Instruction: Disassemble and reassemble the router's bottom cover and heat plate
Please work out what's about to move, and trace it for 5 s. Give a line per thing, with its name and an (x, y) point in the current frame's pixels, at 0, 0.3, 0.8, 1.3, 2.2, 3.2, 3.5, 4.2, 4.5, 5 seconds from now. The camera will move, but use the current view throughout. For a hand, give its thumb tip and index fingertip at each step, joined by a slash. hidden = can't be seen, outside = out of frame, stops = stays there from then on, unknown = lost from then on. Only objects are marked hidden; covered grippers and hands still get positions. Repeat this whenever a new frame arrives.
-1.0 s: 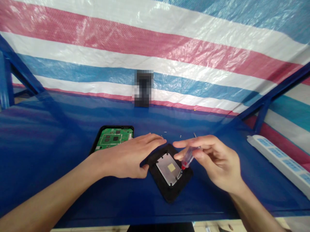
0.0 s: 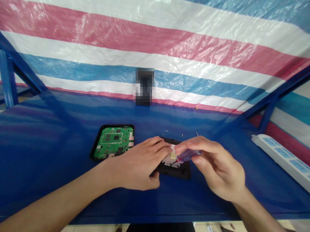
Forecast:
clear-handled screwdriver with red collar: (184, 157) (180, 155) (176, 152) (176, 152) (179, 153) (179, 150) (180, 149) (180, 149) (181, 148) (183, 141)
black router bottom cover with heat plate: (172, 159) (172, 158) (171, 157) (173, 161) (177, 164) (179, 165) (179, 165) stops
left hand: (156, 172)/(172, 155) (160, 172)/(171, 144) (158, 169)/(171, 141) (155, 160)/(172, 144) (166, 190)/(173, 151) (172, 193)/(175, 150) (173, 193)/(175, 152) (174, 195)/(175, 154) (174, 197)/(173, 153) (170, 194)/(172, 154)
right hand: (190, 159)/(186, 148) (181, 158)/(180, 149) (184, 143)/(178, 138) (188, 143)/(188, 138) (182, 152)/(180, 145) (187, 144)/(184, 132) (192, 141)/(187, 130) (189, 145)/(186, 131) (191, 141)/(188, 126) (187, 133)/(189, 118)

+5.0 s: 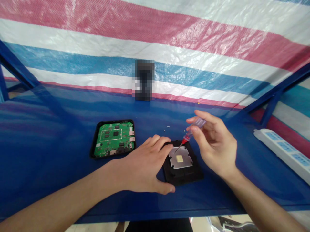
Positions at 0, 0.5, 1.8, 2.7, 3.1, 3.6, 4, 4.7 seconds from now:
clear-handled screwdriver with red collar: (187, 137) (198, 130) (194, 133) (196, 135) (194, 135) stops
left hand: (173, 191)/(175, 151) (169, 187)/(173, 152) (165, 181)/(171, 150) stops
right hand: (192, 129)/(194, 113) (201, 123)/(207, 107) (196, 132)/(198, 115) (202, 129)/(199, 120) (197, 129)/(203, 112) (200, 130)/(201, 123) (200, 131)/(201, 121) (199, 128)/(202, 117)

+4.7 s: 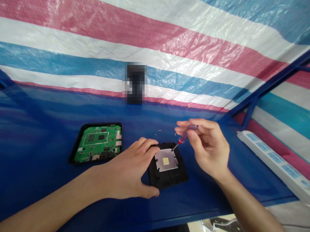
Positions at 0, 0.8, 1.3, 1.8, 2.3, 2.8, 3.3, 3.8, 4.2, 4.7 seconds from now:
clear-handled screwdriver with red collar: (183, 139) (183, 138) (183, 139) (183, 139) (183, 139) (182, 140) (184, 139) (183, 139) (188, 146) (186, 153)
right hand: (188, 133)/(190, 122) (189, 132)/(193, 118) (191, 130)/(192, 120) (190, 133)/(192, 123) (185, 135)/(191, 124) (188, 135)/(190, 124) (196, 131)/(191, 119) (189, 132)/(190, 120) (194, 135)/(200, 122) (187, 143)/(190, 133)

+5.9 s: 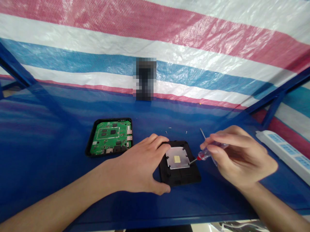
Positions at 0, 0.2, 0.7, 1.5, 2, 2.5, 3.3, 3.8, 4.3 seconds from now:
clear-handled screwdriver with red collar: (203, 155) (208, 157) (208, 156) (208, 156) (209, 159) (209, 157) (210, 154) stops
right hand: (205, 146)/(215, 137) (213, 149)/(227, 139) (224, 151)/(223, 134) (228, 152)/(231, 139) (218, 153)/(230, 148) (217, 148)/(229, 135) (221, 148)/(225, 133) (234, 147)/(230, 131) unknown

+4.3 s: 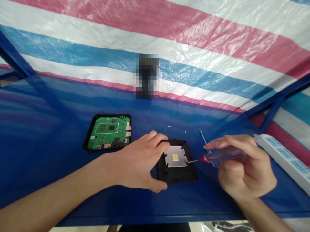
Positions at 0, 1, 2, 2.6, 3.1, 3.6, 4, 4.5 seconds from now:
clear-handled screwdriver with red collar: (210, 154) (211, 154) (211, 147) (207, 142) (206, 143) (206, 143) (205, 144) (204, 142)
left hand: (164, 187)/(170, 151) (174, 164)/(171, 151) (175, 164)/(171, 153) (176, 167)/(171, 154) stops

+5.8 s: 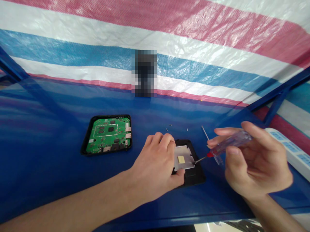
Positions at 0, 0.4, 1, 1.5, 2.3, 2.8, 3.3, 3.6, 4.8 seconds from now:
clear-handled screwdriver with red collar: (216, 151) (212, 152) (212, 153) (213, 154) (212, 153) (213, 152) (199, 145) (190, 141) (177, 139)
right hand: (224, 148)/(251, 126) (217, 152)/(243, 132) (217, 153)/(243, 135) (218, 153)/(243, 135) (219, 150)/(239, 136) (222, 148)/(240, 129) unknown

